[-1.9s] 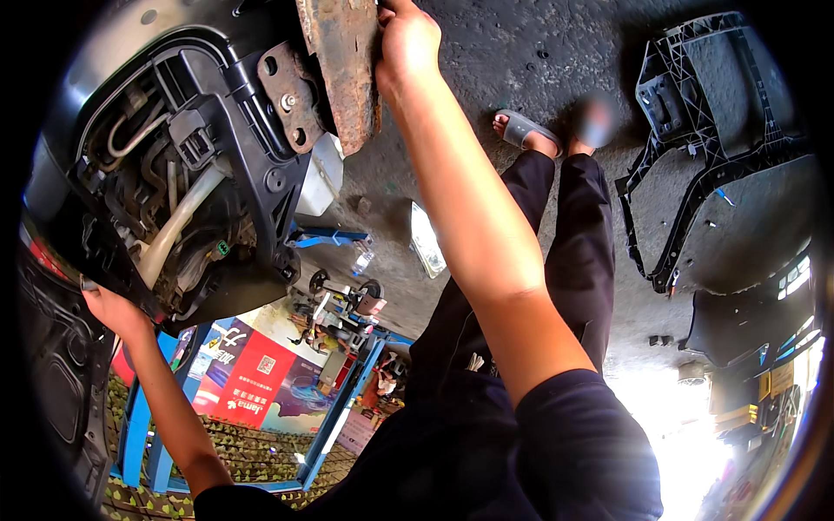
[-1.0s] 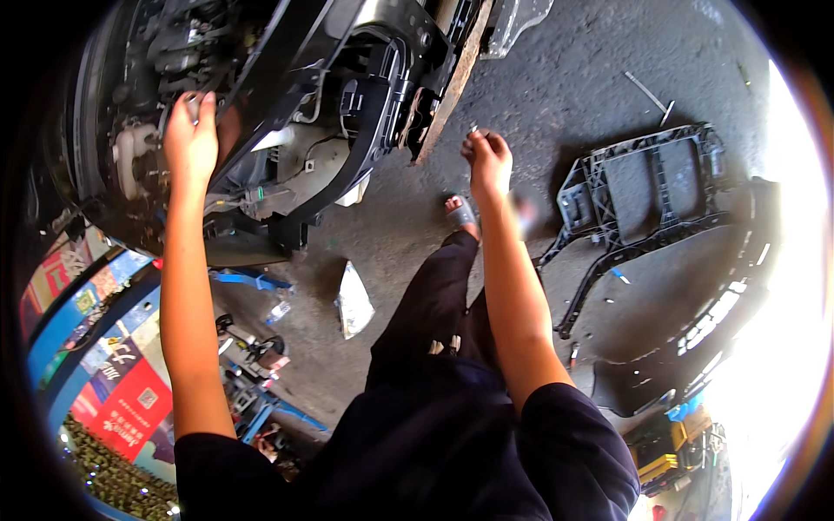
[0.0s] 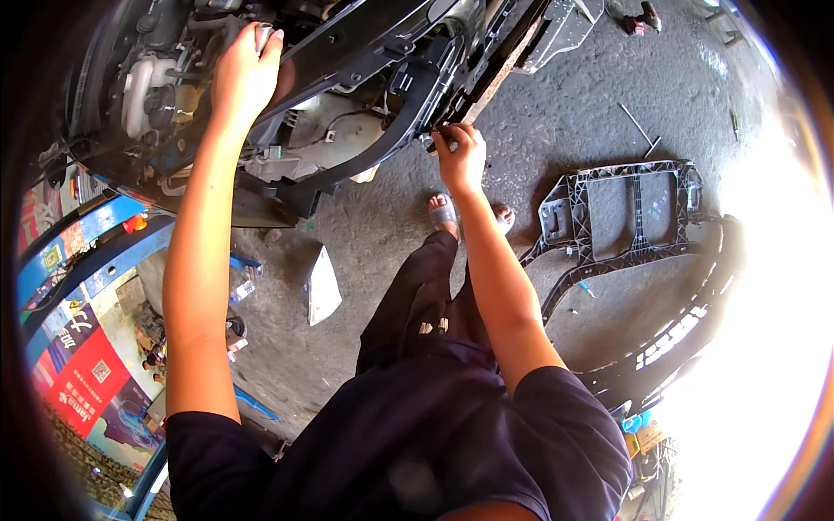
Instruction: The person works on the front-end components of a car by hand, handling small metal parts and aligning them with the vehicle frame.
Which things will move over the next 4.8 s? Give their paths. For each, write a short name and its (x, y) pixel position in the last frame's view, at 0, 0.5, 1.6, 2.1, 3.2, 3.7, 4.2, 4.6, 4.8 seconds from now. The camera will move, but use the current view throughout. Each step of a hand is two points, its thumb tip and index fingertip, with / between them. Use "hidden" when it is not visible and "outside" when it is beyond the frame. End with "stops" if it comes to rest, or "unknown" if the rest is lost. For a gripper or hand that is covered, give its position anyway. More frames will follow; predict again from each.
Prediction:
long silver socket: (262, 36) (257, 40) (228, 42) (228, 42) (248, 40) (416, 232) (444, 263) (498, 254) (520, 241)
small metal bolt: (431, 145) (434, 145) hidden hidden (443, 148) (424, 175) (387, 230) (471, 238) (500, 225)
left hand: (279, 32)/(266, 31) (276, 32)/(264, 34) (254, 36)/(244, 43) (255, 35)/(244, 42) (270, 30)/(256, 33) (421, 202)/(452, 189) (369, 235)/(410, 211) (461, 248)/(498, 219) (488, 224)/(518, 208)
right hand: (436, 135)/(441, 132) (437, 137)/(441, 128) (436, 135)/(439, 127) (435, 134)/(440, 128) (453, 147)/(455, 140) (449, 230)/(465, 206) (434, 298)/(456, 273) (498, 278)/(524, 254) (522, 260)/(552, 239)

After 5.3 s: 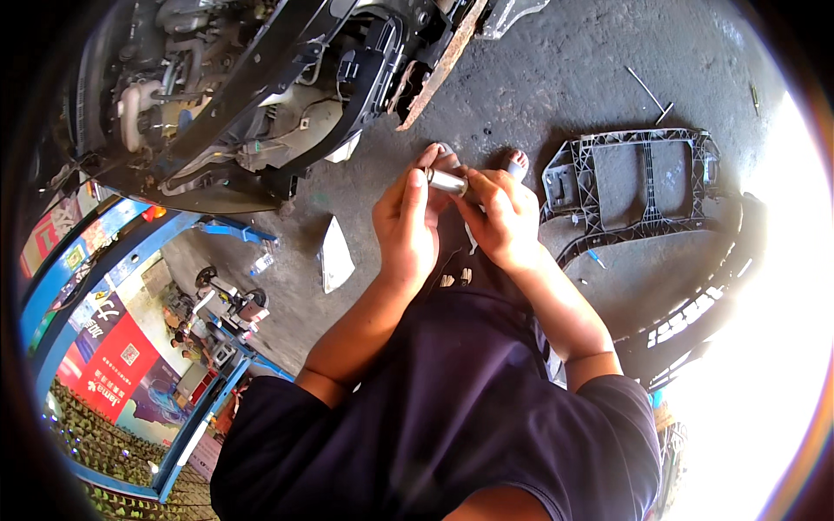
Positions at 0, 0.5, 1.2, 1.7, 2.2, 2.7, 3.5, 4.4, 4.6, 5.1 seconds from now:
long silver socket: (447, 182) (449, 190) (413, 170) (407, 150) (407, 138) (405, 133) (397, 208) (401, 212) (371, 188) (392, 171)
small metal bolt: (427, 173) (378, 184) (301, 208) hidden hidden hidden (424, 248) hidden hidden hidden
left hand: (412, 174)/(435, 149) (368, 187)/(394, 160) (289, 214)/(313, 188) (295, 204)/(322, 176) (301, 191)/(331, 150) (299, 197)/(342, 170) (430, 238)/(430, 254) (429, 299)/(423, 302) (408, 254)/(402, 259) (413, 255)/(404, 252)
right hand: (458, 194)/(472, 171) (418, 208)/(409, 202) (342, 235)/(353, 205) (363, 212)/(353, 189) (362, 208)/(366, 177) (364, 212)/(358, 224) (412, 310)/(424, 304) (379, 367)/(378, 364) (412, 357)/(411, 355) (538, 321)/(538, 324)

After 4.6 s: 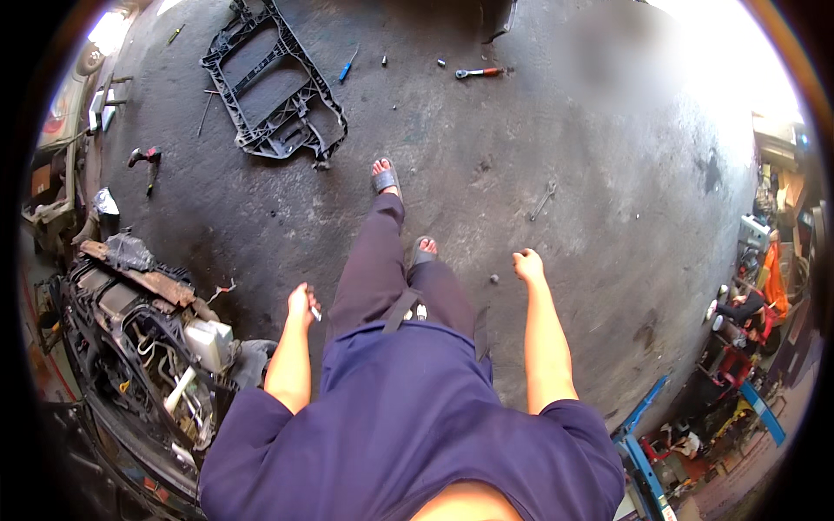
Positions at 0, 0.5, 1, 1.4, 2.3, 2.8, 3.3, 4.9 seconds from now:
long silver socket: (314, 311) (307, 291) (300, 271) (295, 256) stops
short silver socket: (440, 63) (440, 63) (436, 65) (421, 106) (180, 406) (158, 318) (158, 304) (154, 316)
small metal bolt: hidden hidden hidden hidden (202, 375) (179, 305) (178, 312) hidden
left hand: (305, 283)/(311, 289) (327, 275)/(326, 283) (325, 289)/(326, 297) (290, 283)/(297, 288) (204, 383)/(197, 369) (156, 383)/(148, 385) (147, 396)/(157, 398) (233, 293)/(237, 277)
right hand: (516, 253)/(518, 255) (456, 88)/(464, 86) (442, 73)/(450, 73) (431, 115)/(436, 119) (211, 371)/(194, 373) (182, 307)/(182, 300) (184, 302)/(177, 300) (179, 301)/(172, 301)

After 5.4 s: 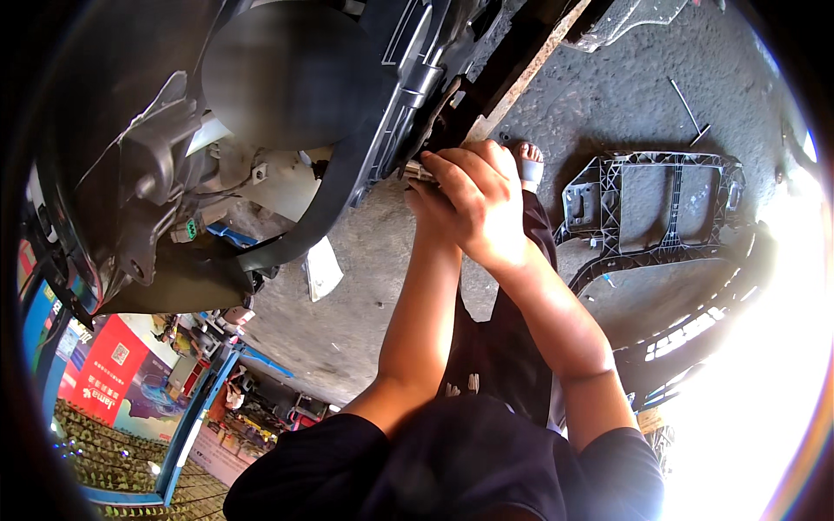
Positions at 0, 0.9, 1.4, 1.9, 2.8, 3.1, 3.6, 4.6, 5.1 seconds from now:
short silver socket: (417, 171) (410, 173) (410, 167) (409, 165) (399, 173) (415, 168) (419, 170) stops
left hand: (421, 159)/(443, 142) (401, 165)/(426, 148) (386, 166)/(412, 151) (383, 156)/(409, 141) (400, 164)/(423, 146) (411, 157)/(433, 138) (414, 158)/(432, 134) (424, 161)/(422, 140) (413, 164)/(426, 136)

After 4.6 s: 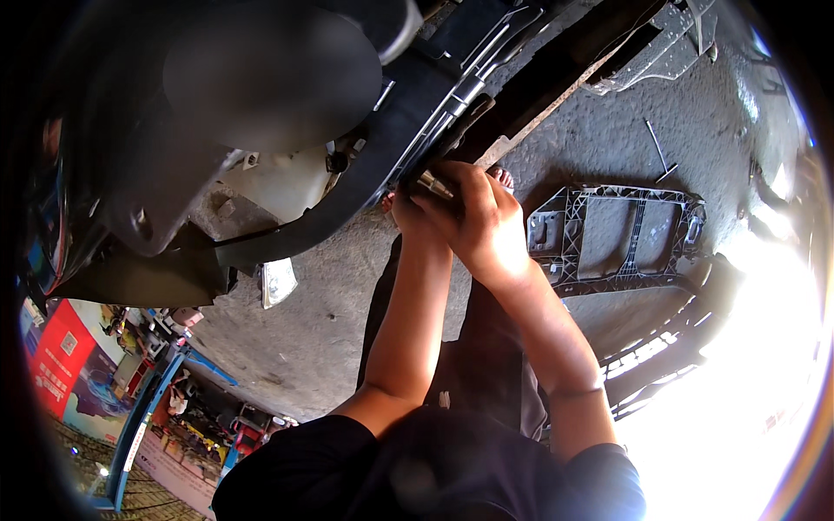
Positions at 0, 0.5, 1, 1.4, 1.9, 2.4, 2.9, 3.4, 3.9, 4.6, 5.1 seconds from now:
left hand: (412, 173)/(416, 151) (403, 174)/(422, 148) (402, 169)/(426, 148) (404, 168)/(430, 150) (418, 178)/(435, 161) (417, 171)/(429, 154) (451, 176)/(435, 153) (403, 170)/(426, 151) (398, 172)/(423, 150) (409, 174)/(421, 158) (405, 172)/(423, 151)

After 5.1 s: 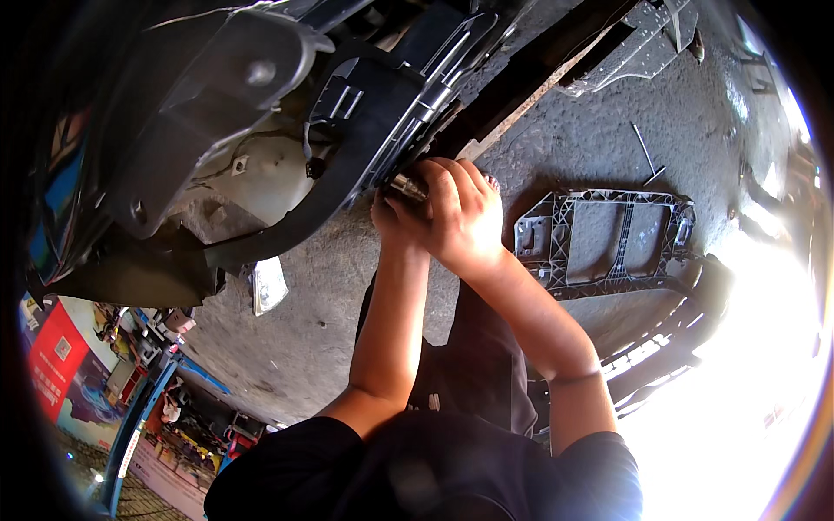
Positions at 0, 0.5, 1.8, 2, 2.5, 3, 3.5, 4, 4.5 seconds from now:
short silver socket: (407, 186) (404, 184) (404, 185) (408, 187) (408, 185) (405, 188) (402, 183) (402, 181) (467, 222)
left hand: (388, 178)/(406, 158) (397, 175)/(413, 159) (381, 174)/(400, 155) (384, 175)/(400, 157) (384, 174)/(398, 154) (389, 170)/(406, 156) (378, 168)/(403, 147) (383, 171)/(396, 148) (384, 156)/(410, 129)
right hand: (405, 197)/(424, 170) (409, 198)/(427, 176) (408, 198)/(428, 177) (406, 195)/(427, 175) (403, 193)/(429, 178) (404, 193)/(427, 174) (405, 197)/(427, 174) (412, 199)/(428, 178) (465, 232)/(480, 208)

